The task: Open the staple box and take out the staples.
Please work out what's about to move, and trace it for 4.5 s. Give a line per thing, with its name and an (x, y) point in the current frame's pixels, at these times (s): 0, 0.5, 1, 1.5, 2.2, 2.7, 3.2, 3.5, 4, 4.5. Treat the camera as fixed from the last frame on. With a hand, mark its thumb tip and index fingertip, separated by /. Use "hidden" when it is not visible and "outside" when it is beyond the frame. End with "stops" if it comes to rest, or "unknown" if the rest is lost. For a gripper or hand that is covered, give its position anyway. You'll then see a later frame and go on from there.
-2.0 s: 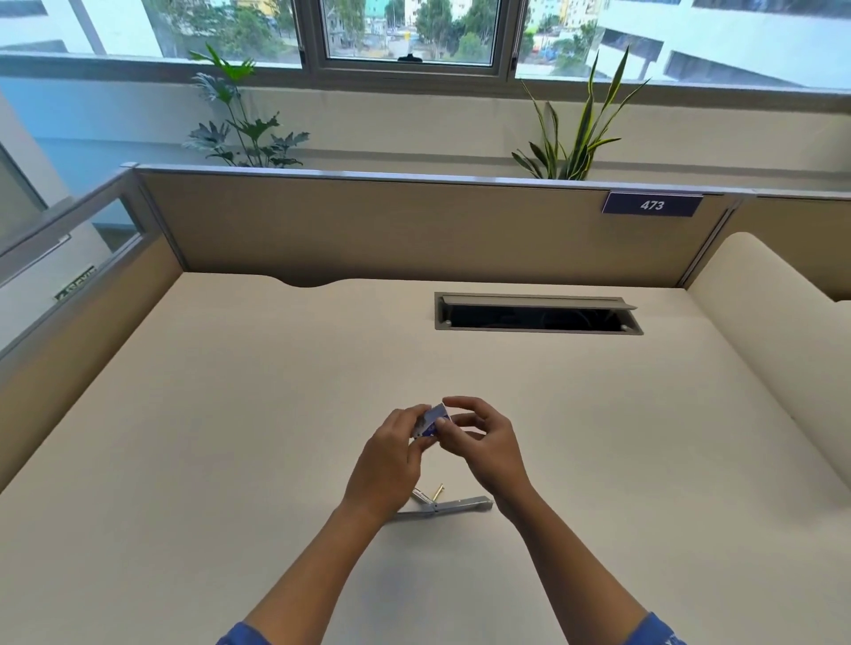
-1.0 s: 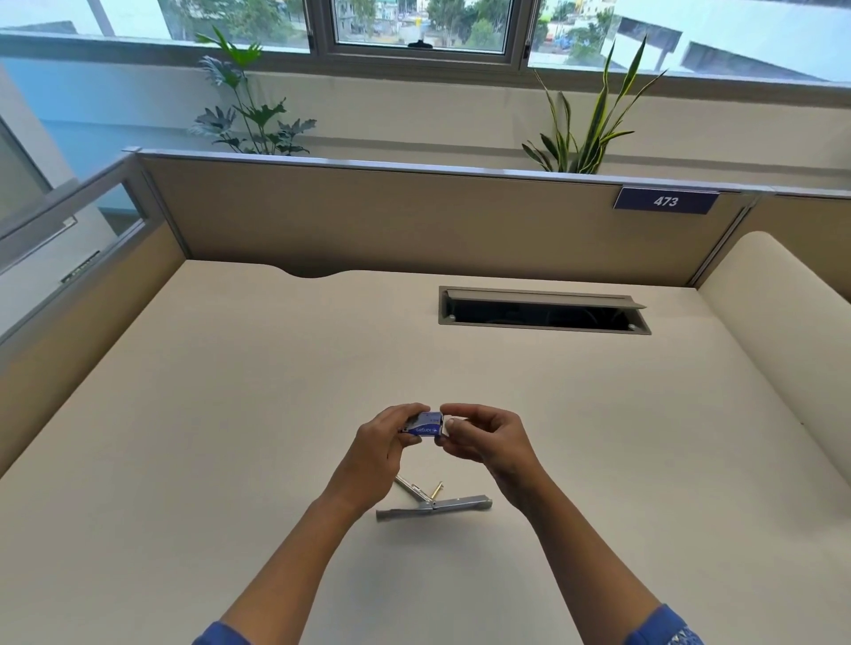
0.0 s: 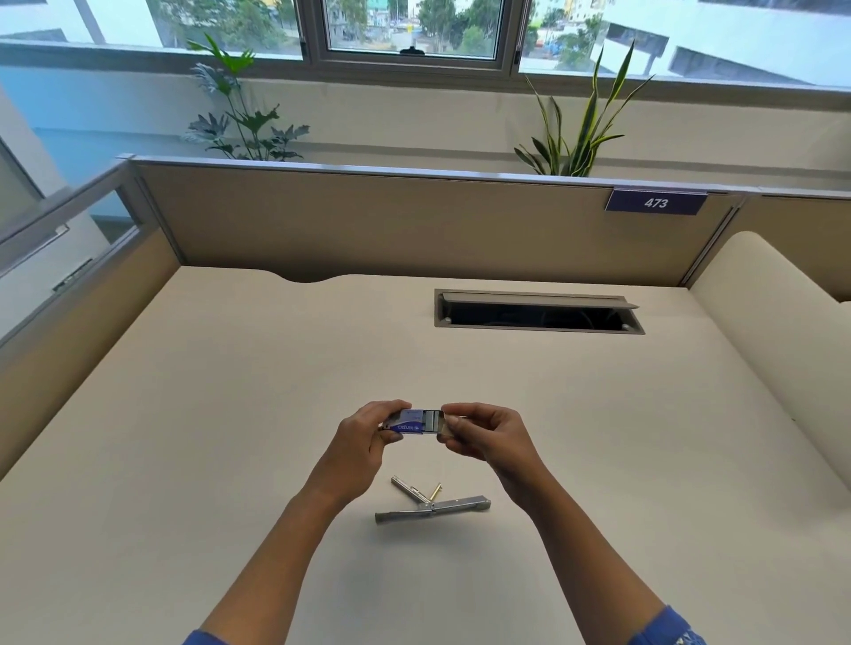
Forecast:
small blue staple box: (411, 422) (408, 436) (397, 439) (395, 437) (400, 434) (397, 431) (398, 433) (399, 433) (403, 440) (404, 442)
strip of staples: hidden hidden hidden hidden (426, 425) (452, 406) (456, 410) (459, 421) (463, 438) hidden
left hand: (380, 432)/(406, 405) (430, 451)/(424, 417) (420, 456)/(413, 419) (419, 453)/(412, 417) (421, 450)/(416, 413) (421, 446)/(414, 411) (423, 448)/(414, 412) (424, 448)/(417, 413) (423, 454)/(424, 418) (425, 458)/(425, 423)
right hand: (450, 422)/(443, 413) (435, 424)/(432, 422) (433, 432)/(435, 419) (431, 431)/(420, 428) (421, 430)/(423, 430) (452, 413)/(451, 416) (448, 420)/(443, 399) (440, 432)/(446, 429) (433, 440)/(430, 428) (435, 434)/(434, 428)

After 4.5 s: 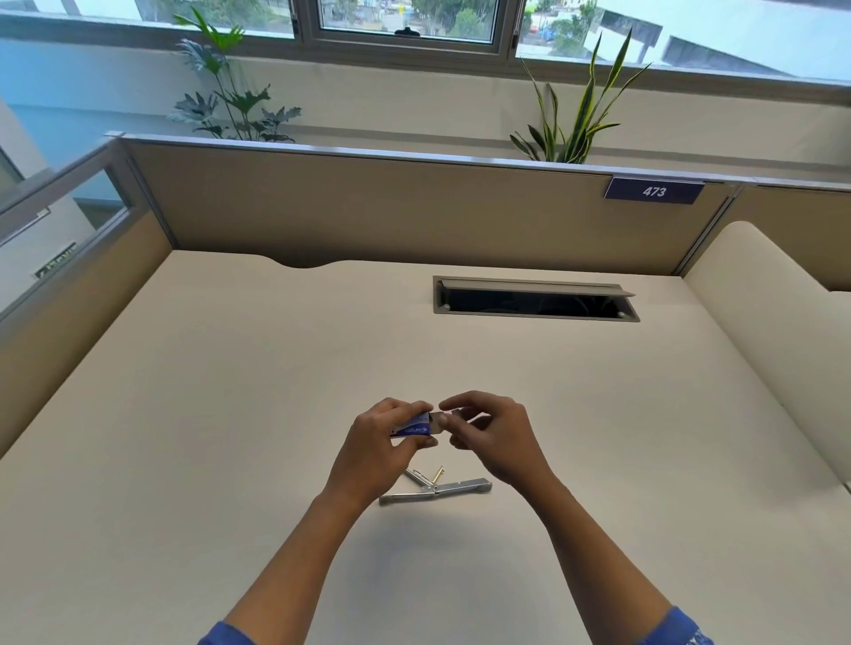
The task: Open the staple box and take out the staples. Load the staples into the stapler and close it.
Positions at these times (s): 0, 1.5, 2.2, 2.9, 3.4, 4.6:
small blue staple box: (414, 424) (425, 425) (331, 434) (310, 449) (294, 459) (294, 459)
metal stapler: (435, 489) (435, 489) (435, 489) (435, 489) (432, 491) (423, 428)
left hand: (432, 440)/(432, 406) (435, 439)/(434, 404) (353, 433)/(331, 422) (342, 460)/(319, 444) (420, 490)/(406, 481) (427, 426)/(420, 428)
right hand: (442, 417)/(441, 411) (439, 422)/(442, 433) (462, 443)/(438, 430) (440, 464)/(443, 465) (447, 496)/(448, 489) (449, 461)/(432, 458)

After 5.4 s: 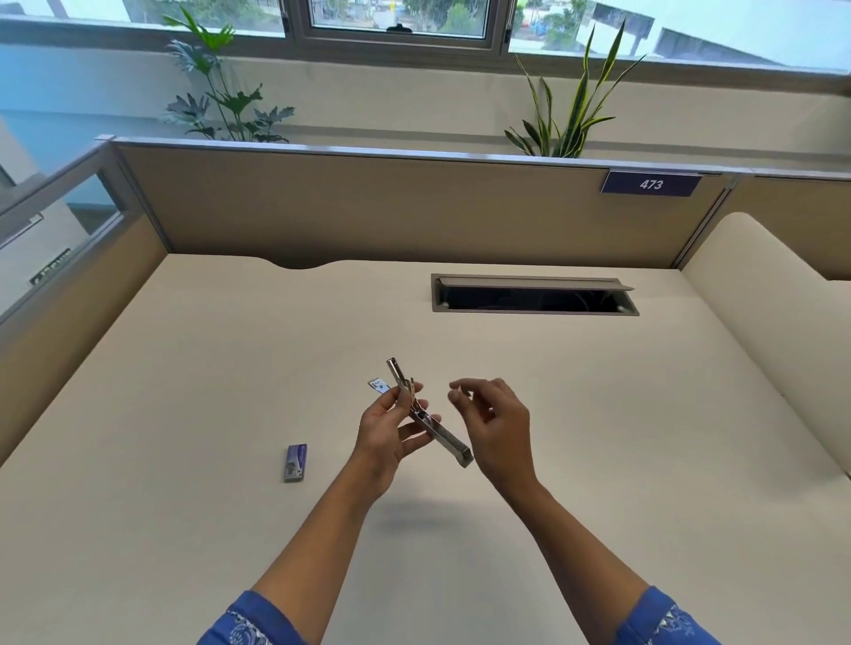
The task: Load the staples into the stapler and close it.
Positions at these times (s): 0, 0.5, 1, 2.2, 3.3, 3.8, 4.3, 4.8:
metal stapler: (420, 414) (441, 415) (437, 409) (459, 415) (464, 428) stops
strip of staples: (459, 388) (462, 364) (445, 388) (474, 374) (470, 388) (469, 374) (471, 372) hidden
left hand: (411, 391)/(426, 390) (437, 380)/(455, 387) (430, 375)/(450, 382) (450, 377)/(476, 380) (466, 386)/(490, 398) (466, 393)/(490, 403) (471, 391)/(492, 405) (462, 389)/(489, 402)
right hand: (453, 393)/(451, 388) (472, 367)/(459, 353) (464, 392)/(446, 384) (487, 368)/(475, 362) (472, 381)/(482, 351) (465, 383)/(472, 350) (466, 379)/(460, 344) (473, 363)/(467, 341)

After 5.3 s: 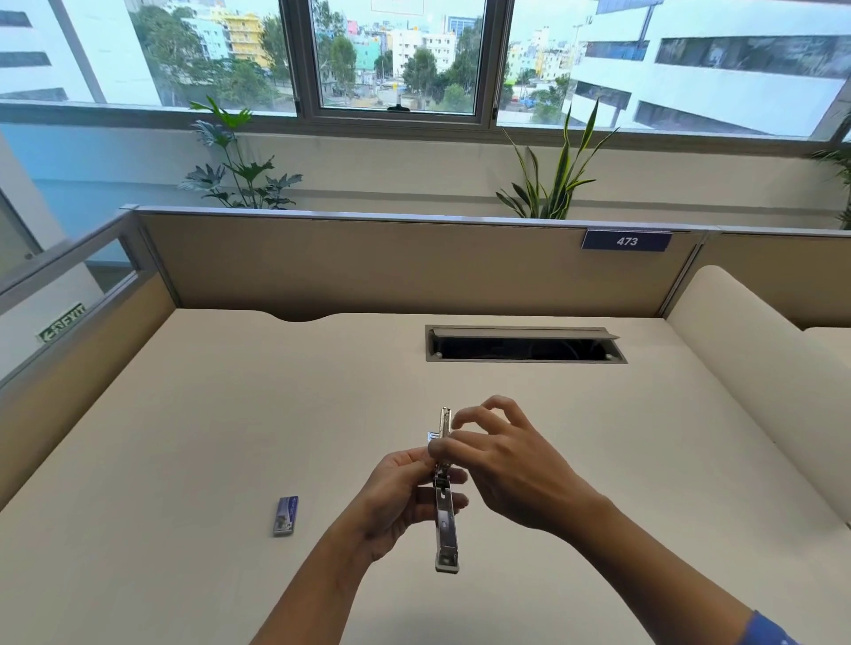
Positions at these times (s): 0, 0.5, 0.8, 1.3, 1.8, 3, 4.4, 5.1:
metal stapler: (443, 483) (435, 482) (430, 480) (432, 484) (436, 489) stops
left hand: (437, 454)/(460, 461) (435, 447)/(460, 462) (427, 443)/(452, 460) (428, 446)/(455, 456) (437, 450)/(460, 462) (443, 466)/(463, 484) (438, 461)/(455, 477) (438, 462)/(456, 475)
right hand: (466, 461)/(435, 449) (456, 431)/(436, 402) (428, 482)/(448, 394) (426, 443)/(429, 412) (440, 426)/(431, 429) (445, 447)/(439, 459) (435, 451)/(433, 454) (440, 458)/(427, 458)

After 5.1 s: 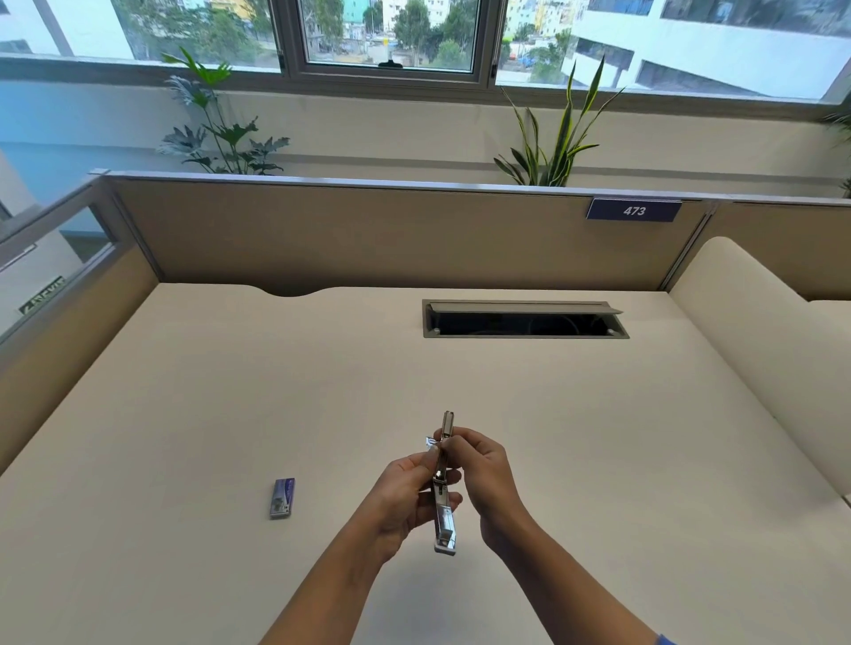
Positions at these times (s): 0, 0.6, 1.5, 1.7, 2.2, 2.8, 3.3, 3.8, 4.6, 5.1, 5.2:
metal stapler: (441, 481) (449, 481) (448, 484) (449, 484) (450, 487) (442, 485) (421, 464) (421, 446) (452, 444) (444, 461) (444, 464)
left hand: (440, 448)/(459, 461) (445, 448)/(465, 465) (444, 447)/(467, 465) (445, 453)/(469, 468) (445, 456)/(466, 470) (438, 452)/(461, 466) (414, 431)/(435, 445) (407, 422)/(427, 416) (443, 456)/(448, 420) (436, 480)/(450, 466) (433, 482)/(448, 470)
right hand: (442, 443)/(429, 444) (446, 439)/(433, 447) (441, 434)/(425, 439) (444, 441)/(425, 440) (442, 437)/(421, 446) (436, 444)/(418, 445) (450, 450)/(451, 417) (438, 453)/(443, 443) (443, 439)/(441, 441) (439, 463)/(428, 474) (438, 466)/(425, 477)

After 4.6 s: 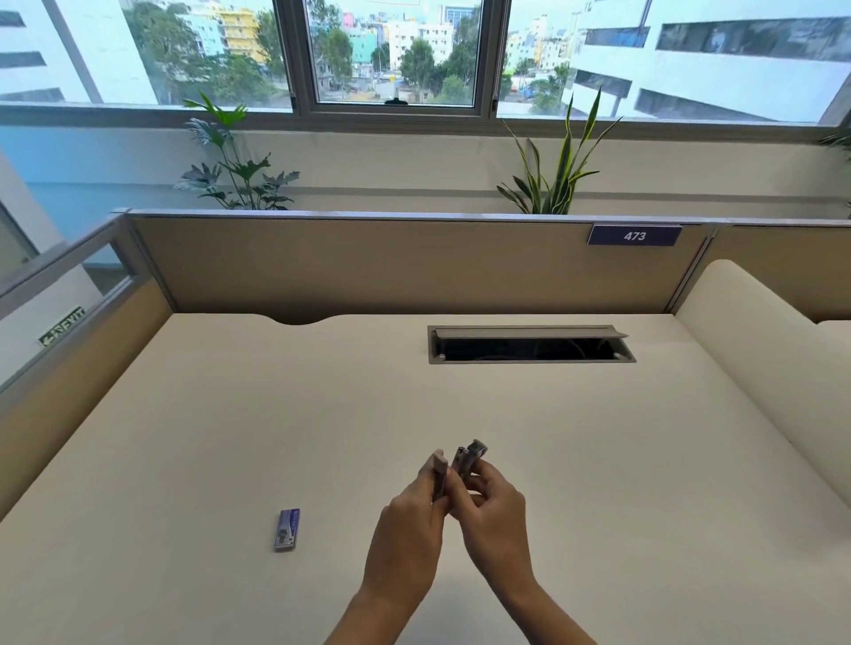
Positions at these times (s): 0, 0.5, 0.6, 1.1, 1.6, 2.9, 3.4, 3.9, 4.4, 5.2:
metal stapler: (455, 473) (448, 491) (448, 494) (443, 502) (427, 506) (432, 504) (442, 501) (467, 490) (476, 488) (473, 512)
left hand: (447, 486)/(451, 449) (440, 511)/(454, 496) (437, 513)/(452, 501) (443, 502)/(456, 475) (431, 508)/(429, 467) (431, 499)/(437, 469) (455, 493)/(433, 474) (451, 475)/(463, 476) (472, 493)/(469, 464) (447, 519)/(449, 485)
right hand: (446, 469)/(444, 471) (443, 493)/(432, 505) (442, 496)/(429, 508) (441, 492)/(426, 500) (431, 497)/(413, 473) (434, 484)/(409, 486) (449, 492)/(432, 484) (452, 507)/(481, 461) (465, 496)/(508, 453) (471, 525)/(504, 482)

